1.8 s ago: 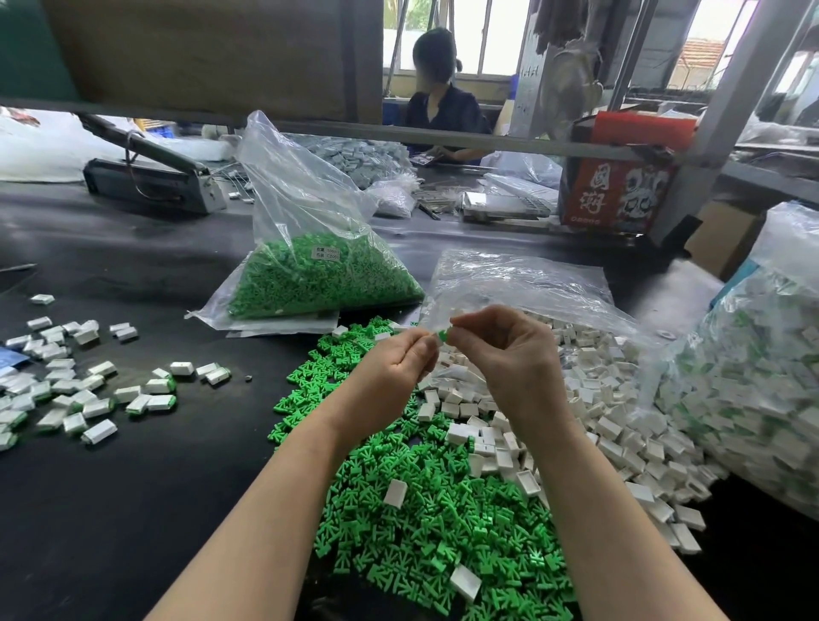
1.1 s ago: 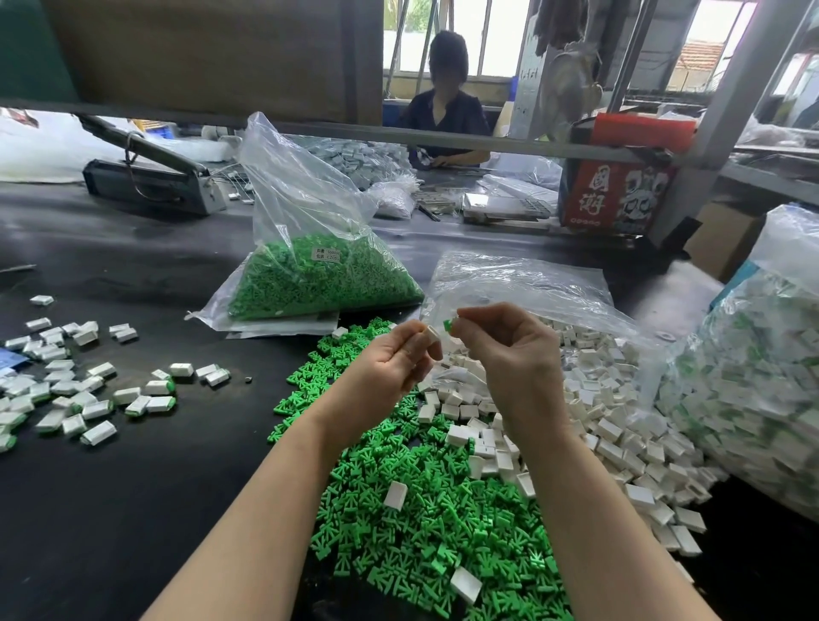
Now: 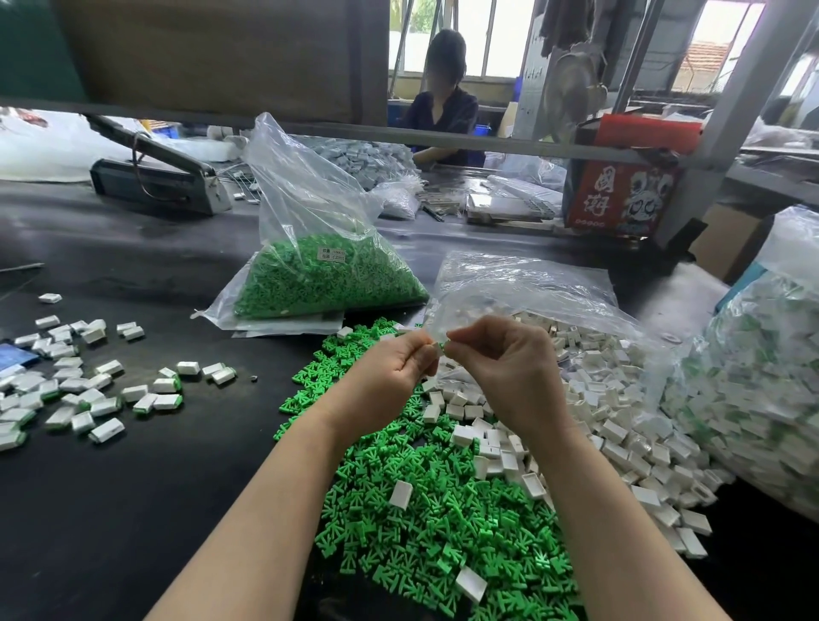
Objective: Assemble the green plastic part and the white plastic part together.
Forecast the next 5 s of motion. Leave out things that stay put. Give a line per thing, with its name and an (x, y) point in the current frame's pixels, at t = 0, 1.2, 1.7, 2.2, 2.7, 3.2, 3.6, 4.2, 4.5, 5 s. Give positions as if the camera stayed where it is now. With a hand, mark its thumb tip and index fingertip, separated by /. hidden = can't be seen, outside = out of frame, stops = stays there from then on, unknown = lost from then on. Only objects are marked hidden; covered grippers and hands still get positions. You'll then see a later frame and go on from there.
left hand: (438, 348)/(433, 376) (434, 349)/(436, 346) (430, 356)/(439, 350) (434, 344)/(435, 373) (449, 344)/(466, 369) (450, 342)/(468, 359) (451, 346)/(469, 358) (449, 346)/(464, 358) (451, 348)/(468, 357) (452, 345)/(463, 371)
right hand: (443, 346)/(446, 339) (438, 353)/(441, 344) (436, 360)/(439, 352) (450, 343)/(454, 374) (453, 330)/(459, 375) (465, 330)/(453, 375) (461, 334)/(447, 381) (458, 338)/(451, 387) (456, 338)/(448, 384) (460, 332)/(460, 373)

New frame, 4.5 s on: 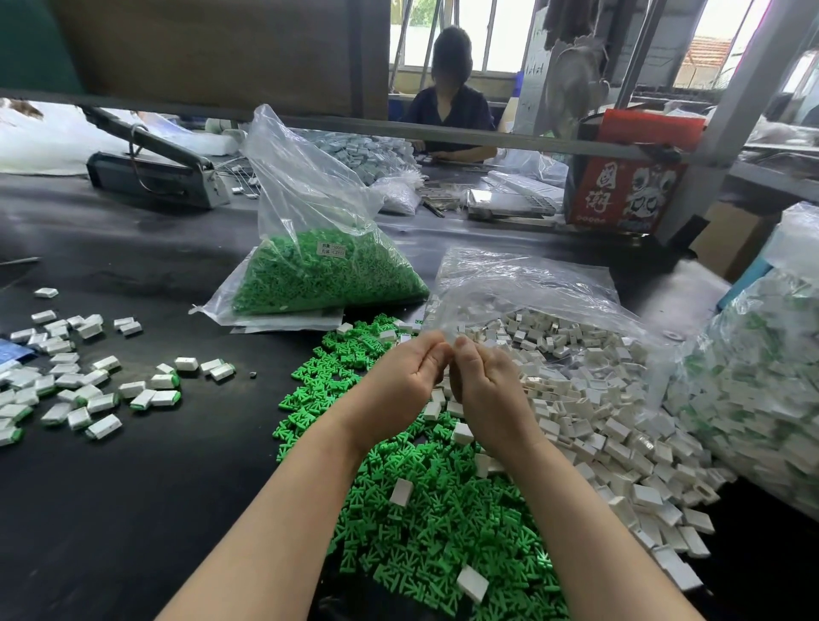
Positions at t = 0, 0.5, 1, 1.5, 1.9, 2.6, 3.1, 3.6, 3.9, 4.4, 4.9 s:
left hand: (453, 345)/(469, 354) (454, 342)/(465, 368) (448, 341)/(451, 364) (455, 333)/(457, 364) (444, 335)/(448, 360) (444, 345)/(475, 345) (442, 348)/(455, 362) (444, 332)/(455, 341) (448, 339)/(462, 334) (453, 334)/(459, 325) (441, 336)/(454, 336)
right hand: (457, 335)/(450, 382) (462, 329)/(462, 370) (463, 325)/(461, 370) (466, 318)/(457, 361) (453, 327)/(446, 364) (443, 344)/(451, 385) (443, 342)/(431, 382) (470, 317)/(435, 369) (456, 311)/(406, 347) (455, 319)/(421, 349) (451, 323)/(425, 358)

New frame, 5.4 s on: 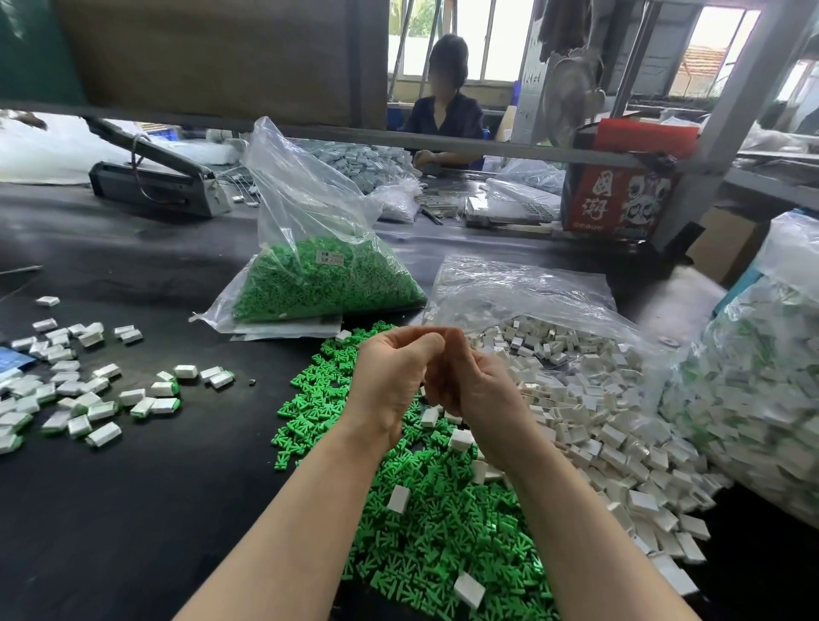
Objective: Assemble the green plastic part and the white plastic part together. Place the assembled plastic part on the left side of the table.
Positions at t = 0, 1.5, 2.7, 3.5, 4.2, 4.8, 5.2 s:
small green plastic clip: hidden (458, 335) hidden (187, 397) stops
small white plastic housing: hidden (430, 417) (430, 417) (429, 413) (424, 344) (388, 329) (400, 331)
small green plastic clip: hidden hidden hidden hidden hidden (396, 429) (421, 337)
left hand: (443, 344)/(454, 344) (457, 341)/(467, 352) (257, 329)/(255, 333) (349, 333)/(354, 333) (435, 362)/(426, 344) (400, 334)/(391, 327) (412, 337)/(404, 329)
right hand: (452, 329)/(428, 381) (468, 321)/(454, 382) (464, 337)/(453, 378) (423, 412)/(417, 401) (419, 357)/(426, 348) (394, 424)/(390, 416) (431, 344)/(427, 344)

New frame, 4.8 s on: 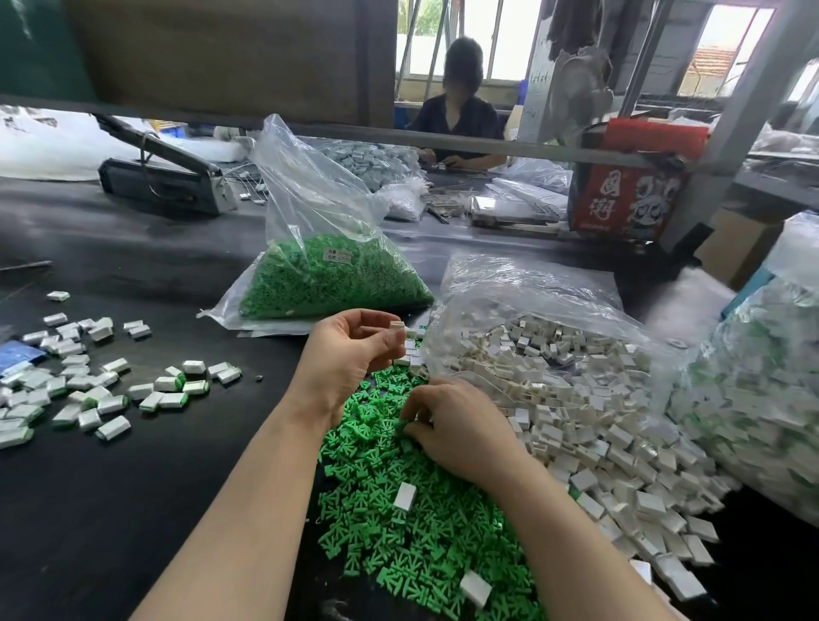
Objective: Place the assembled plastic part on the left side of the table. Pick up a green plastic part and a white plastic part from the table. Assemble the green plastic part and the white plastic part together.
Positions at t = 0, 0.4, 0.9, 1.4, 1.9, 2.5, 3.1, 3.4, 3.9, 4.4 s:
small white plastic housing: (397, 327) (408, 328) (426, 331) (433, 333) (437, 340) hidden hidden hidden hidden hidden
small green plastic clip: (402, 426) (429, 335) (447, 326) (441, 333) (448, 341) (453, 351) (457, 339) (457, 335) hidden hidden
left hand: (407, 332)/(398, 324) (420, 334)/(412, 326) (435, 343)/(432, 330) (432, 342)/(436, 324) (441, 348)/(439, 332) (445, 348)/(446, 378) (450, 337)/(464, 366) (451, 335)/(466, 367) (442, 344)/(445, 376) (448, 341)/(448, 373)
right hand: (400, 422)/(396, 413) (438, 343)/(434, 342) (452, 335)/(453, 332) (444, 337)/(445, 332) (448, 333)/(444, 355) (456, 337)/(455, 368) (466, 323)/(460, 354) (465, 322)/(462, 351) (451, 332)/(459, 365) (450, 335)/(452, 364)

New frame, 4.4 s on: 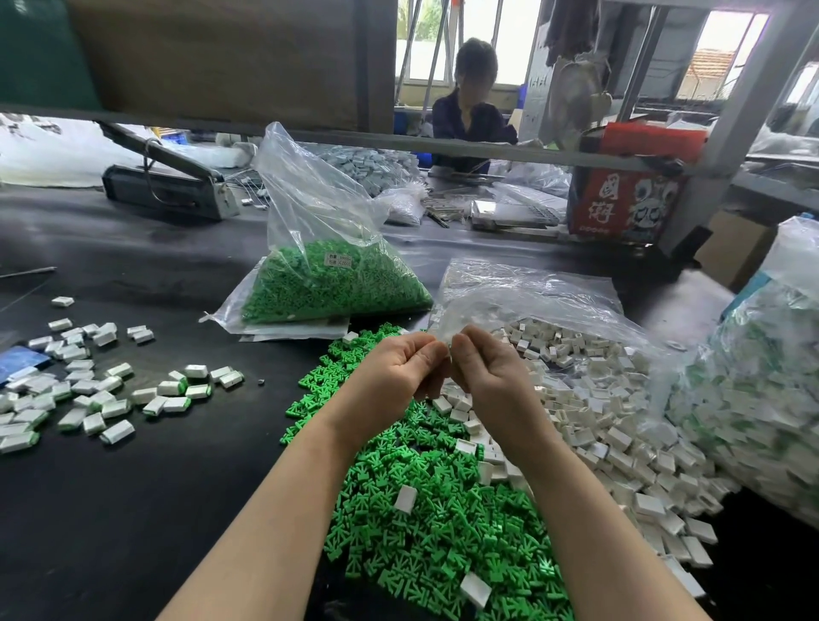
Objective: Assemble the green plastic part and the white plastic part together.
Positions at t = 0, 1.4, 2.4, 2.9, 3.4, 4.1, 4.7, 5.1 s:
left hand: (447, 345)/(448, 376) (447, 353)/(461, 379) (447, 355)/(452, 347) (452, 355)/(453, 348) (446, 350)/(444, 342) (448, 358)/(449, 341) (446, 358)/(445, 356) (448, 344)/(442, 361)
right hand: (450, 339)/(451, 368) (446, 348)/(450, 379) (447, 338)/(452, 373) (457, 327)/(448, 349) (455, 345)/(444, 333) (448, 348)/(443, 339) (445, 347)/(446, 374) (449, 345)/(455, 380)

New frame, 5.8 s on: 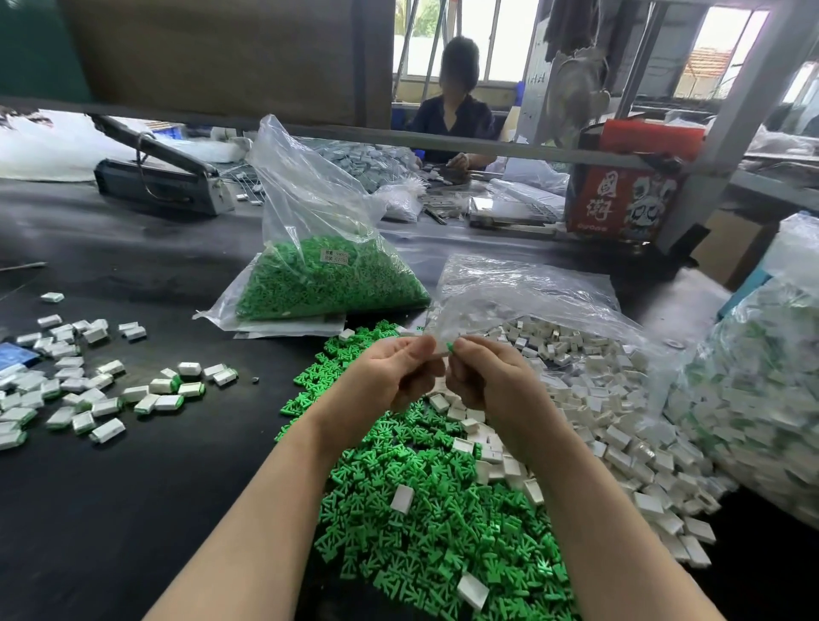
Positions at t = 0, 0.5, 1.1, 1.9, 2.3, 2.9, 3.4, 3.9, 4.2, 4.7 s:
small white plastic housing: (442, 350) (436, 357) (438, 351) hidden hidden hidden hidden hidden hidden (429, 326)
small green plastic clip: (450, 347) (444, 353) (444, 351) (434, 346) (429, 344) (432, 343) (436, 352) (438, 344) (439, 338) (436, 326)
left hand: (439, 338)/(439, 377) (431, 336)/(429, 372) (436, 338)/(441, 369) (446, 350)/(429, 376) (420, 325)/(405, 369) (425, 324)/(410, 370) (437, 337)/(411, 378) (438, 338)/(423, 381) (432, 323)/(418, 375) (427, 316)/(436, 363)
right hand: (453, 345)/(458, 374) (447, 353)/(464, 382) (447, 343)/(452, 375) (455, 353)/(479, 373) (437, 340)/(440, 375) (437, 340)/(443, 376) (436, 353)/(451, 386) (435, 351)/(447, 388) (423, 352)/(412, 386) (426, 341)/(431, 333)

